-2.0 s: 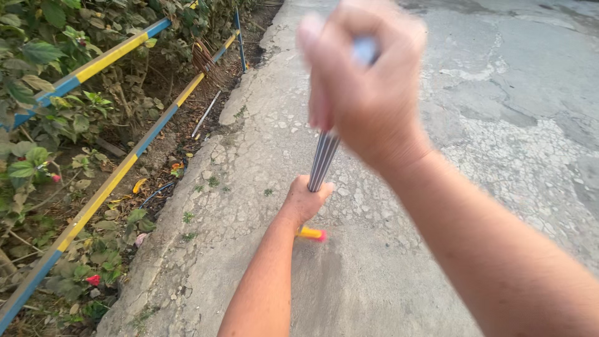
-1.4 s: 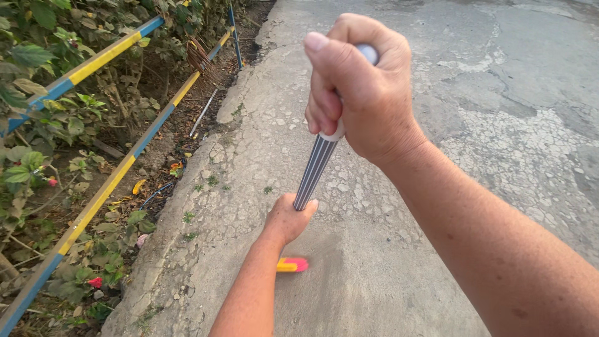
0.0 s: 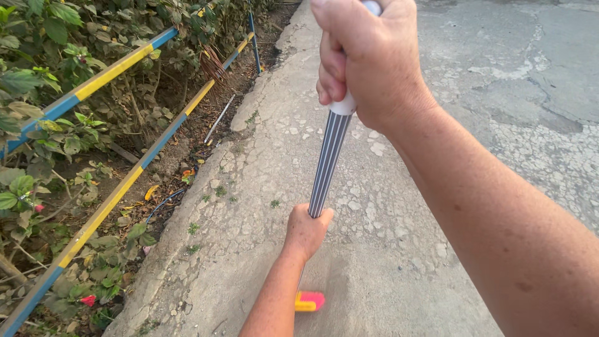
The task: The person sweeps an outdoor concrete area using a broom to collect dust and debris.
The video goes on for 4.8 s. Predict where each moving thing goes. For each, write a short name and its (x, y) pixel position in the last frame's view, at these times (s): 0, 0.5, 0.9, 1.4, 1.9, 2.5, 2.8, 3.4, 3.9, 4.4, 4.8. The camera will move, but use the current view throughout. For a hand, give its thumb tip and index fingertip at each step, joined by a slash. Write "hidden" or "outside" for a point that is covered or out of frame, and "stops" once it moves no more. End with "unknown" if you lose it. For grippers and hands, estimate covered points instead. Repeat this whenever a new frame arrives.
broom with striped handle and pink-yellow head: (316, 207) (347, 170) (369, 173) (410, 184) (406, 172) (455, 189) (375, 148) (274, 161) (234, 117) (204, 152) (176, 145)
left hand: (327, 215)/(321, 228) (353, 181)/(348, 196) (375, 180)/(369, 190) (413, 199)/(406, 213) (413, 181)/(405, 191) (467, 204)/(455, 221) (390, 163)/(383, 174) (301, 177)/(295, 187) (266, 144)/(262, 155) (234, 166)/(231, 173) (215, 160)/(212, 173)
right hand: (321, 6)/(336, 51) outside/(419, 2) (388, 32)/(410, 59) outside/(463, 6) (420, 66)/(449, 90) outside/(483, 27) outside/(376, 34) (243, 48)/(255, 70) outside (160, 82)/(175, 97) (136, 6)/(154, 23)

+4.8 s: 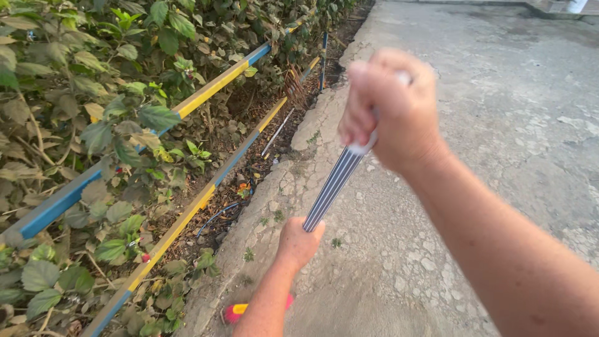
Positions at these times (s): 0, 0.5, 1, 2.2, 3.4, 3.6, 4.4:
broom with striped handle and pink-yellow head: (312, 222) (279, 214) (263, 237) (302, 229) (443, 275) (484, 244) (549, 244)
left hand: (323, 221)/(315, 235) (295, 215)/(289, 221) (277, 237)/(270, 247) (310, 235)/(289, 247) (413, 280)/(399, 295) (445, 250)/(435, 264) (522, 252)/(509, 263)
right hand: (357, 69)/(377, 96) (274, 160)/(295, 184) (272, 123)/(294, 147) (386, 29)/(412, 67) (587, 97)/outside outside outside

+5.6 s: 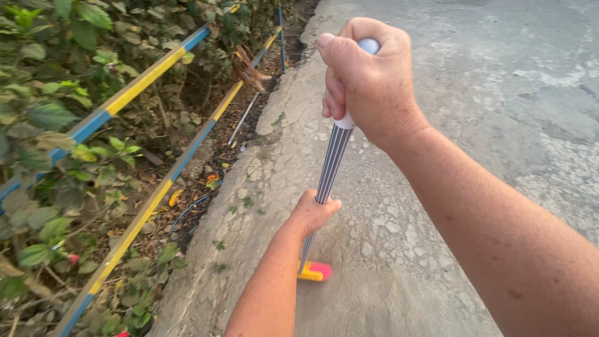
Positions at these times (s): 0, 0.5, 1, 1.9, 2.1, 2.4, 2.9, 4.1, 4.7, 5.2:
broom with striped handle and pink-yellow head: (323, 194) (272, 241) (249, 204) (237, 222) (273, 185) (329, 185) (405, 192) (580, 246) outside (583, 208)
left hand: (338, 204)/(326, 214) (298, 251)/(284, 260) (271, 214)/(260, 225) (259, 229)/(245, 242) (289, 193)/(279, 203) (341, 193)/(331, 198) (415, 201)/(403, 215) (540, 246)/(524, 257) outside (557, 221)/(534, 227)
right hand: (324, 40)/(339, 71) (247, 36)/(266, 66) outside/(279, 10) (260, 6)/(286, 36) (294, 21)/(313, 55) (328, 109)/(359, 129) (440, 30)/(487, 52) outside outside outside

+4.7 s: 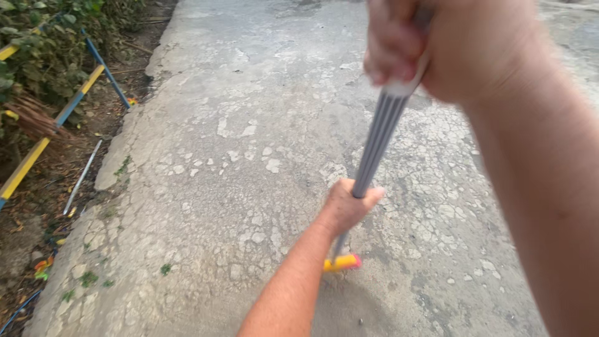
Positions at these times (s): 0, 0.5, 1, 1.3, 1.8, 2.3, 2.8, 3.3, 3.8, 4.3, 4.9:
broom with striped handle and pink-yellow head: (361, 187) (333, 187) (375, 161) (390, 150) (414, 164) (396, 157) (397, 180) (387, 186) (335, 195) (371, 200) (427, 155)
left hand: (379, 193)/(368, 205) (354, 195)/(342, 204) (387, 172)/(381, 187) (397, 161)/(393, 168) (414, 171)/(407, 184) (391, 163)/(386, 174) (390, 188)/(385, 202) (373, 196)/(373, 209) (332, 191)/(328, 203) (357, 202)/(358, 218) (415, 156)/(407, 169)
right hand: (354, 11)/(398, 53) (324, 84)/(346, 107) outside (415, 75)/(423, 103) (460, 40)/(478, 62) (435, 59)/(449, 85) (436, 39)/(450, 63) outside/(466, 4) (338, 124)/(360, 144) (412, 20)/(432, 52) (504, 32)/(507, 67)

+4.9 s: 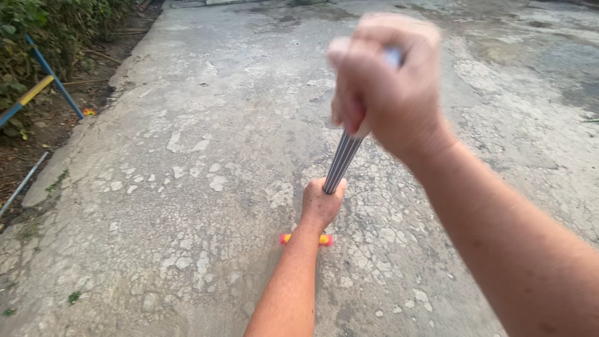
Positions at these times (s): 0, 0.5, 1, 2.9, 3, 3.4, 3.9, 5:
broom with striped handle and pink-yellow head: (330, 185) (361, 215) (354, 204) (258, 258) (265, 238) (326, 230) (419, 229) (374, 189)
left hand: (343, 181)/(336, 194) (372, 213)/(364, 229) (354, 208)/(351, 219) (274, 248)/(273, 271) (280, 225)/(280, 247) (335, 228)/(323, 235) (419, 234)/(404, 246) (365, 198)/(358, 205)
right hand: (348, 52)/(358, 95) (381, 56)/(398, 89) outside/(458, 25) outside/(299, 35) outside/(314, 40) (336, 124)/(377, 153) (462, 98)/(516, 118) (437, 103)/(452, 122)

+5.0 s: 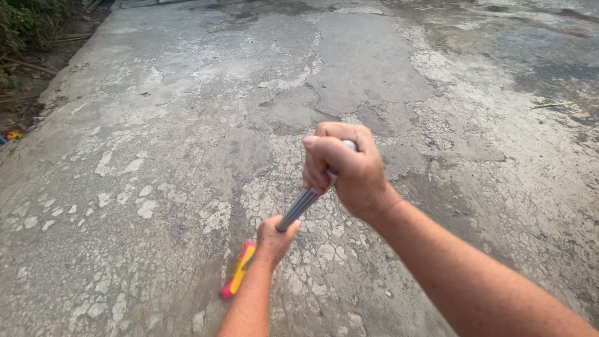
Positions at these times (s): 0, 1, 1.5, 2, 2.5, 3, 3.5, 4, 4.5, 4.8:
broom with striped handle and pink-yellow head: (285, 223) (338, 150) (326, 179) (406, 163) (438, 143) (418, 144) (455, 151) (376, 145) (374, 152) (389, 141)
left hand: (297, 221)/(291, 229) (343, 158)/(341, 172) (328, 194)/(325, 200) (409, 183)/(401, 192) (436, 164)/(431, 178) (406, 167)/(407, 174) (455, 170)/(449, 183) (363, 167)/(361, 176) (370, 172)/(372, 179) (399, 160)/(397, 168)
right hand: (308, 139)/(326, 161) outside/(386, 15) (358, 72)/(369, 91) (420, 30)/(429, 44) (431, 6)/(447, 28) (469, 1)/(485, 21) (448, 48)/(461, 63) (450, 29)/(464, 44) (392, 53)/(405, 67) (365, 62)/(380, 77)

